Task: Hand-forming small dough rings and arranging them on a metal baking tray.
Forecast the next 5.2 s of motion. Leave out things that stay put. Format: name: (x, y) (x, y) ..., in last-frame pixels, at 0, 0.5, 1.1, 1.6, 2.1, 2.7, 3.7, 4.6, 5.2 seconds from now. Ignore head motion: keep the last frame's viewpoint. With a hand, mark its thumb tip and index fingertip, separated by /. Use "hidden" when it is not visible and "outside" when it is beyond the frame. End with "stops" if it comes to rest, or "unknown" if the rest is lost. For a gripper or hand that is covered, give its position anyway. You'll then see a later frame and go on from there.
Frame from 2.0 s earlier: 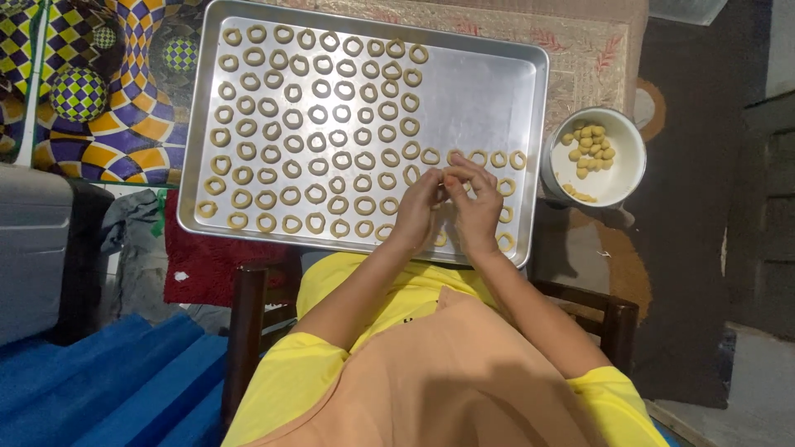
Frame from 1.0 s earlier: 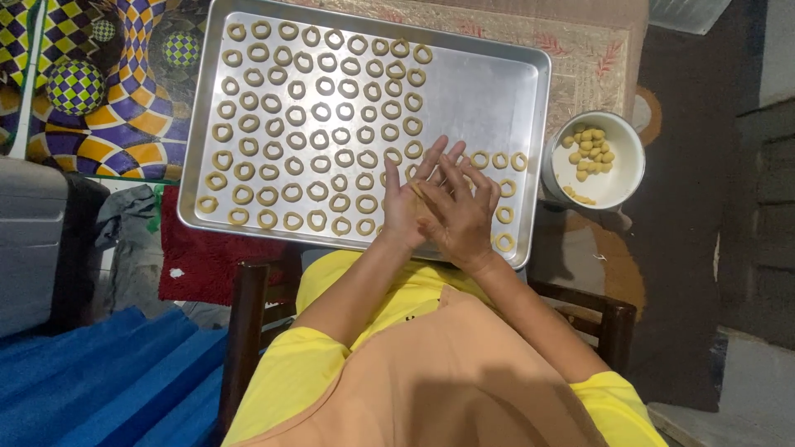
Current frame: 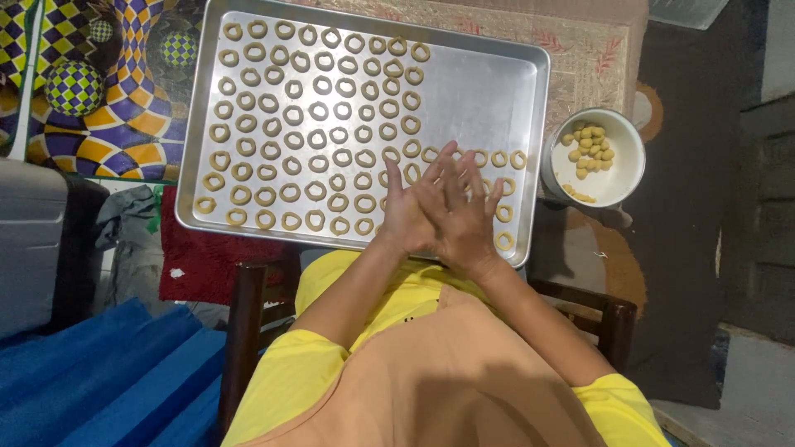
small yellow dough piece: (426, 203) (430, 207) (444, 171) (441, 131) (441, 113) (443, 122) (431, 129) stops
left hand: (383, 156)/(453, 142) (382, 154)/(453, 140) (440, 168)/(447, 178) (440, 122)/(445, 126) (441, 107)/(441, 113) (427, 120)/(422, 117) (421, 114)/(421, 115) (426, 123)/(426, 122) (422, 127)/(423, 122)
right hand: (410, 248)/(415, 185) (412, 234)/(420, 178) (445, 167)/(444, 155) (442, 157)/(440, 143) (432, 139)/(435, 133) (458, 126)/(458, 117) (439, 122)/(440, 118) stops

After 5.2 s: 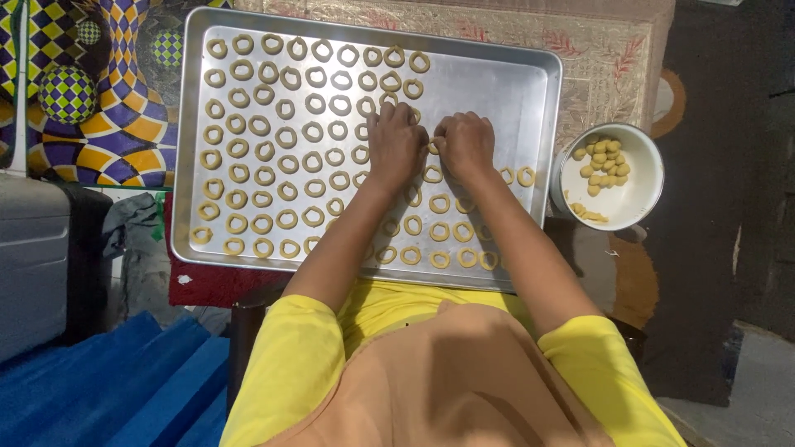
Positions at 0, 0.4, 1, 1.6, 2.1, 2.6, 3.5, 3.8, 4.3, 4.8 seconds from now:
small yellow dough piece: hidden hidden hidden hidden hidden hidden hidden (537, 178) (440, 213) (438, 210)
left hand: (423, 146)/(423, 142) (424, 141)/(420, 134) (426, 137)/(418, 132) (424, 133)/(424, 130) (424, 129)/(421, 131) (422, 132)/(424, 125) (390, 164)/(375, 144) (455, 178)/(477, 166) (382, 158)/(428, 126) (381, 152)/(438, 119)
right hand: (438, 138)/(439, 136) (437, 137)/(440, 131) (435, 134)/(440, 133) (442, 136)/(444, 135) (445, 142)/(444, 136) (488, 134)/(484, 126) (592, 176)/(595, 174) (536, 180)/(538, 174) (426, 311)/(427, 226) (415, 279)/(427, 202)

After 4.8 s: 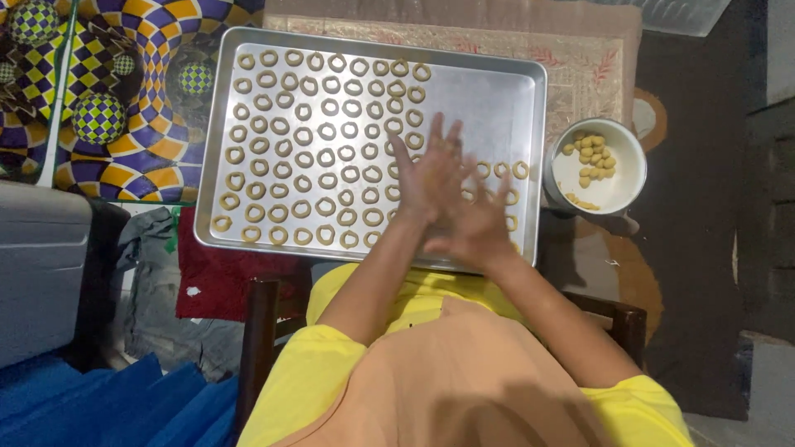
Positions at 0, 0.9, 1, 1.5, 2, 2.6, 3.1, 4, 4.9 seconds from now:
small yellow dough piece: (438, 187) (435, 183) (447, 181) (441, 200) hidden hidden (437, 211) hidden (449, 214)
left hand: (387, 136)/(436, 112) (386, 141)/(437, 120) (393, 142)/(450, 125) (394, 147)/(453, 131) (395, 147)/(454, 137) (394, 167)/(452, 160) (393, 164)/(457, 156) (396, 166)/(459, 155) (398, 167)/(468, 158)
right hand: (418, 251)/(428, 178) (416, 253)/(426, 189) (433, 222)/(453, 161) (424, 236)/(442, 174) (421, 259)/(425, 191) (420, 287)/(419, 218) (429, 266)/(440, 192) (431, 276)/(432, 207) (443, 246)/(447, 183)

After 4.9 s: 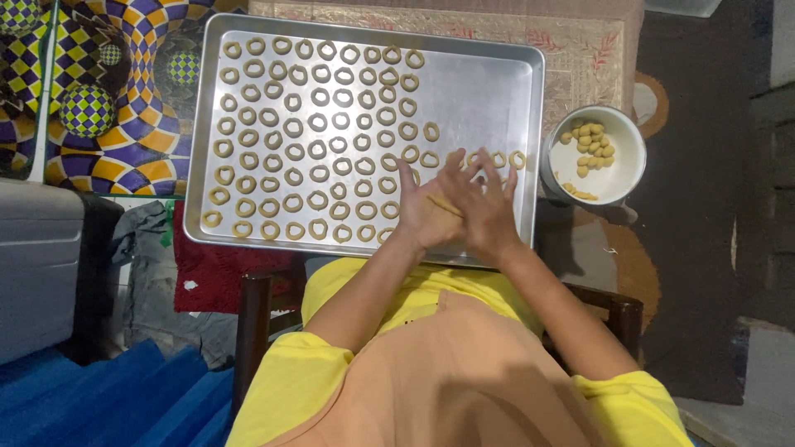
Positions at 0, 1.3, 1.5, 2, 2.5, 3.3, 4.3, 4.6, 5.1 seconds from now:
small yellow dough piece: (443, 206) (430, 207) (425, 208) (442, 211) (456, 188) (459, 144) (454, 133) stops
left hand: (390, 158)/(462, 148) (397, 161)/(462, 152) (396, 162)/(459, 153) (398, 161)/(462, 154) (450, 170)/(464, 182) (455, 129)/(445, 135) (446, 127)/(444, 125) stops
right hand: (437, 239)/(441, 174) (432, 269)/(428, 196) (428, 267)/(425, 197) (448, 210)/(448, 171) (457, 174)/(460, 176) (467, 151)/(465, 147) (458, 128)/(460, 127) (456, 126)/(456, 124) (470, 122)/(473, 115)

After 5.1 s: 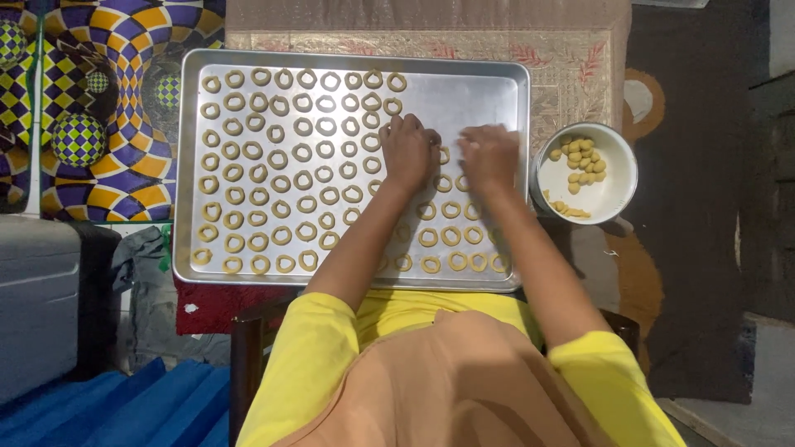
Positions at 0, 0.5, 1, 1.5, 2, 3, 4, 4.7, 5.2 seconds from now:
small yellow dough piece: hidden hidden (437, 210) hidden hidden hidden (433, 245) (422, 252) (439, 246)
left hand: (434, 147)/(436, 143) (416, 131)/(418, 116) (381, 172)/(429, 154) (364, 187)/(412, 158) (353, 184)/(403, 152) (369, 190)/(432, 176) (376, 195)/(448, 191) (383, 192)/(453, 189) (386, 194)/(457, 187)
right hand: (460, 140)/(463, 134) (555, 163)/(553, 159) (430, 243)/(436, 208) (405, 294)/(413, 227) (398, 310)/(401, 239) (405, 304)/(405, 235) (426, 284)/(426, 213) (427, 315)/(420, 231) (435, 284)/(433, 209)

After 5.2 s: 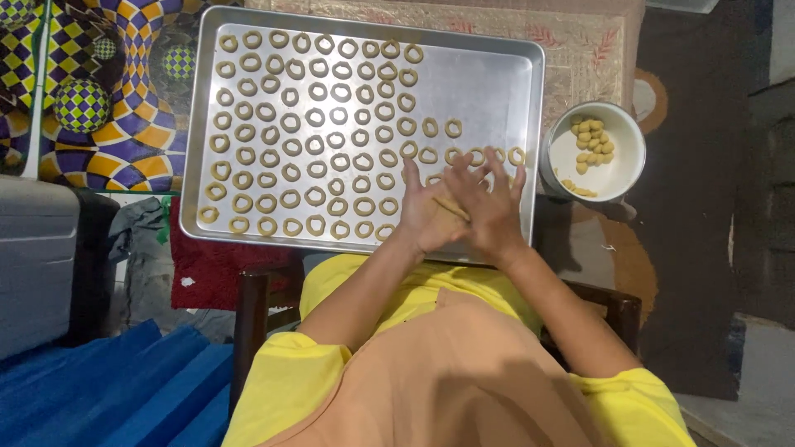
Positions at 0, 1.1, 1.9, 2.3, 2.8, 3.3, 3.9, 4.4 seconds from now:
small yellow dough piece: (451, 209) hidden (450, 217) (460, 199) (473, 170) (474, 142) (475, 134) (473, 133)
left hand: (400, 158)/(471, 151) (399, 158)/(470, 154) (405, 156)/(482, 160) (415, 159)/(474, 156) (473, 169)/(472, 164) (467, 133)/(463, 134) (468, 122)/(458, 118) (469, 123)/(466, 120)
right hand: (446, 243)/(447, 170) (435, 295)/(416, 219) (457, 249)/(444, 174) (442, 201)/(450, 194) (470, 174)/(465, 164) (480, 152)/(479, 147) (484, 132)/(493, 138) (480, 128)/(480, 127)

